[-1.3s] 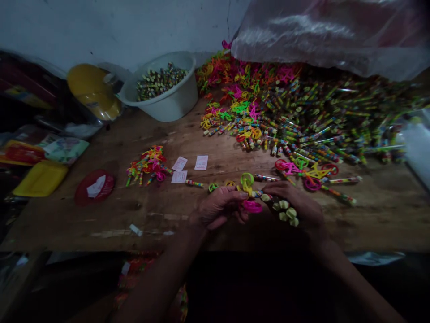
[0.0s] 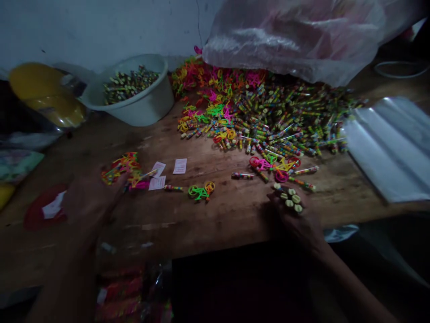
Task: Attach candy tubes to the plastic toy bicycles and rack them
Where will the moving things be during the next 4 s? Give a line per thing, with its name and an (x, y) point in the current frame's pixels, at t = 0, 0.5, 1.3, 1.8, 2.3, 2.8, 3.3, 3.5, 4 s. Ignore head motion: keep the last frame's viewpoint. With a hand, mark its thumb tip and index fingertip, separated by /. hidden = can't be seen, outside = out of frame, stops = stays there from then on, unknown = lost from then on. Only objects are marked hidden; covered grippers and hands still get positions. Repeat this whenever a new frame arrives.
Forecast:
bunch of candy tubes: (290, 198) (286, 185) (269, 177) (316, 195) (324, 201) (289, 205) (278, 206) (281, 208) (280, 233)
pink and yellow toy bicycle: (136, 181) (129, 191) stops
pink toy bicycle with green and red wheels: (261, 164) (261, 164) (238, 177) (277, 192) (289, 201) (249, 192) (254, 199) (254, 196) (255, 206)
left hand: (133, 172)/(117, 171) (252, 164)/(248, 162) (243, 184)/(238, 178) (237, 188)/(238, 179) (293, 214)/(294, 190) (256, 192)/(255, 189) (256, 197)/(258, 198) (254, 195)/(257, 195) (256, 202)/(260, 204)
right hand: (273, 199)/(273, 190) (283, 187)/(281, 177) (247, 178)/(251, 183) (293, 194)/(293, 201) (305, 201)/(306, 213) (276, 208)/(275, 190) (269, 209)/(266, 203) (272, 213)/(263, 197) (275, 221)/(263, 209)

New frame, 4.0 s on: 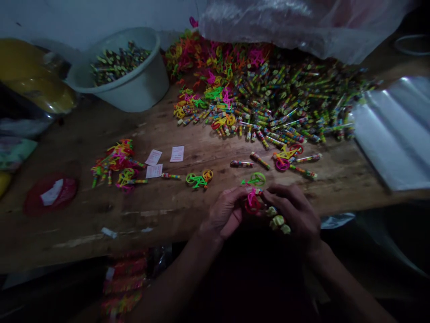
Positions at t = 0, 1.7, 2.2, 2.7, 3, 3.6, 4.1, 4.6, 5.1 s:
bunch of candy tubes: (277, 220) hidden hidden (283, 195) (286, 195) (291, 195) (237, 168) (266, 160) (267, 169)
pink toy bicycle with green and red wheels: (253, 194) (94, 165) hidden hidden hidden hidden hidden hidden hidden
yellow toy bicycle with red wheel: hidden hidden hidden hidden hidden (223, 126) (221, 122) (221, 141) (227, 159)
white paper slip: (154, 158) (154, 158) (154, 158) (153, 156) (178, 148) stops
white paper slip: (155, 171) (155, 171) (155, 171) (171, 160) (180, 153) (185, 151) stops
left hand: (254, 190)/(258, 192) (99, 161)/(81, 154) (131, 159)/(122, 146) (161, 161)/(152, 158) (180, 154)/(174, 152) (235, 162)/(236, 153) (221, 126)/(217, 121) (221, 144)/(224, 151) (226, 163)/(228, 164)

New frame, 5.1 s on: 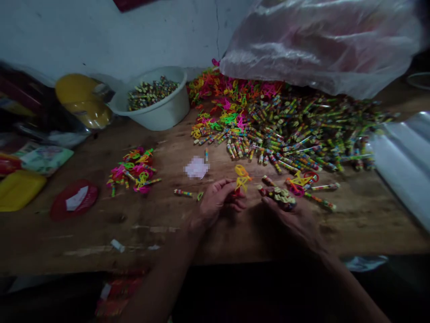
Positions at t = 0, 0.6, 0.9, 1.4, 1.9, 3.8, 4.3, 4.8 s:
bunch of candy tubes: (281, 196) (277, 198) (284, 196) (282, 210) (287, 216) hidden hidden hidden
yellow toy bicycle with red wheel: (241, 181) (250, 197) (250, 186) (251, 202) (253, 213) hidden hidden hidden
yellow and orange toy bicycle: hidden hidden hidden hidden hidden hidden (195, 132) (186, 130)
left hand: (239, 185)/(241, 186) (253, 188)/(249, 193) (255, 188)/(255, 186) (254, 204)/(254, 205) (255, 213)/(258, 214) (191, 126)/(192, 125) (196, 131)/(191, 133) (190, 131)/(189, 131)
right hand: (263, 197)/(262, 195) (265, 207)/(260, 197) (265, 193)/(267, 188) (276, 218)/(263, 206) (269, 225)/(263, 219) unknown

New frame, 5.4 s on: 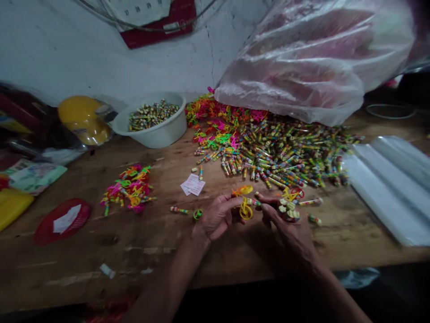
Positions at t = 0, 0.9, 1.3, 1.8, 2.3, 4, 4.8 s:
bunch of candy tubes: (288, 209) (303, 215) (310, 217) (303, 214) (294, 223) hidden (281, 218)
yellow and orange toy bicycle: (244, 201) (254, 204) (259, 206) (260, 211) (256, 215) (157, 186) (157, 186)
green toy bicycle with red wheel: hidden hidden hidden hidden (226, 142) (224, 140) (228, 175)
pink and yellow toy bicycle: hidden hidden hidden hidden (234, 142) (234, 142) (211, 164)

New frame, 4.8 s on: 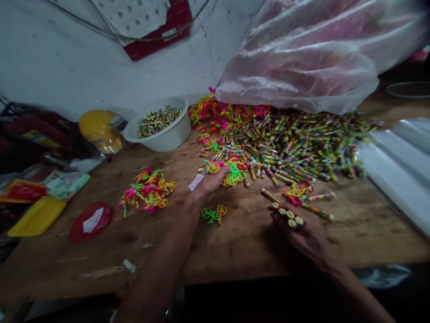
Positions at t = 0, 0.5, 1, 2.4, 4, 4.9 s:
bunch of candy tubes: (290, 217) (281, 198) (293, 198) (288, 221) hidden (291, 225)
green toy bicycle with red wheel: (233, 175) (249, 193) (267, 211) (256, 215) (112, 187) hidden
green toy bicycle with red wheel: (229, 178) (244, 189) (240, 198) (243, 204) hidden (258, 217)
pink and yellow toy bicycle: (216, 165) (226, 166) (234, 166) stops
left hand: (231, 168)/(236, 178) (255, 188)/(255, 185) (240, 194)/(243, 196) (256, 207)/(260, 205) (131, 181)/(122, 184) (256, 211)/(262, 207)
right hand: (277, 218)/(273, 214) (265, 196)/(266, 206) (273, 197)/(274, 202) (272, 222)/(269, 219) unknown

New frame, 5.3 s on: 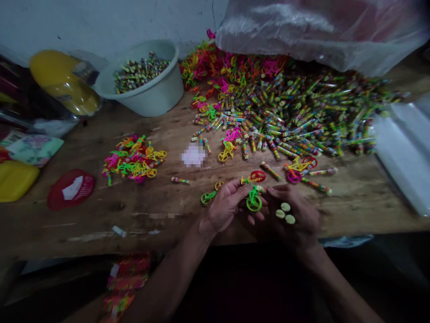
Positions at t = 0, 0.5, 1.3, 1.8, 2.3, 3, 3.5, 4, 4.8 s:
bunch of candy tubes: (285, 213) (282, 217) (303, 199) (269, 179) (233, 166) (277, 173) (277, 169) (285, 172) (295, 179)
green toy bicycle with red wheel: (255, 192) (256, 198) (129, 171) stops
pink and yellow toy bicycle: (232, 135) (232, 135) (232, 135) (232, 135) (231, 134) (229, 142) (253, 161) (251, 163) (262, 165)
left hand: (254, 187)/(260, 189) (260, 194)/(265, 193) (168, 145)/(168, 141) (189, 128)/(189, 131) (227, 128)/(222, 129) (238, 136)/(241, 134) (257, 160)/(254, 166) (255, 166)/(253, 140) (261, 162)/(264, 167)
right hand: (271, 206)/(267, 193) (272, 215)/(261, 202) (280, 192)/(275, 188) (256, 176)/(250, 170) (237, 167)/(235, 163) (261, 167)/(255, 161) (272, 167)/(261, 160) (275, 163)/(272, 169) (279, 173)/(271, 163)

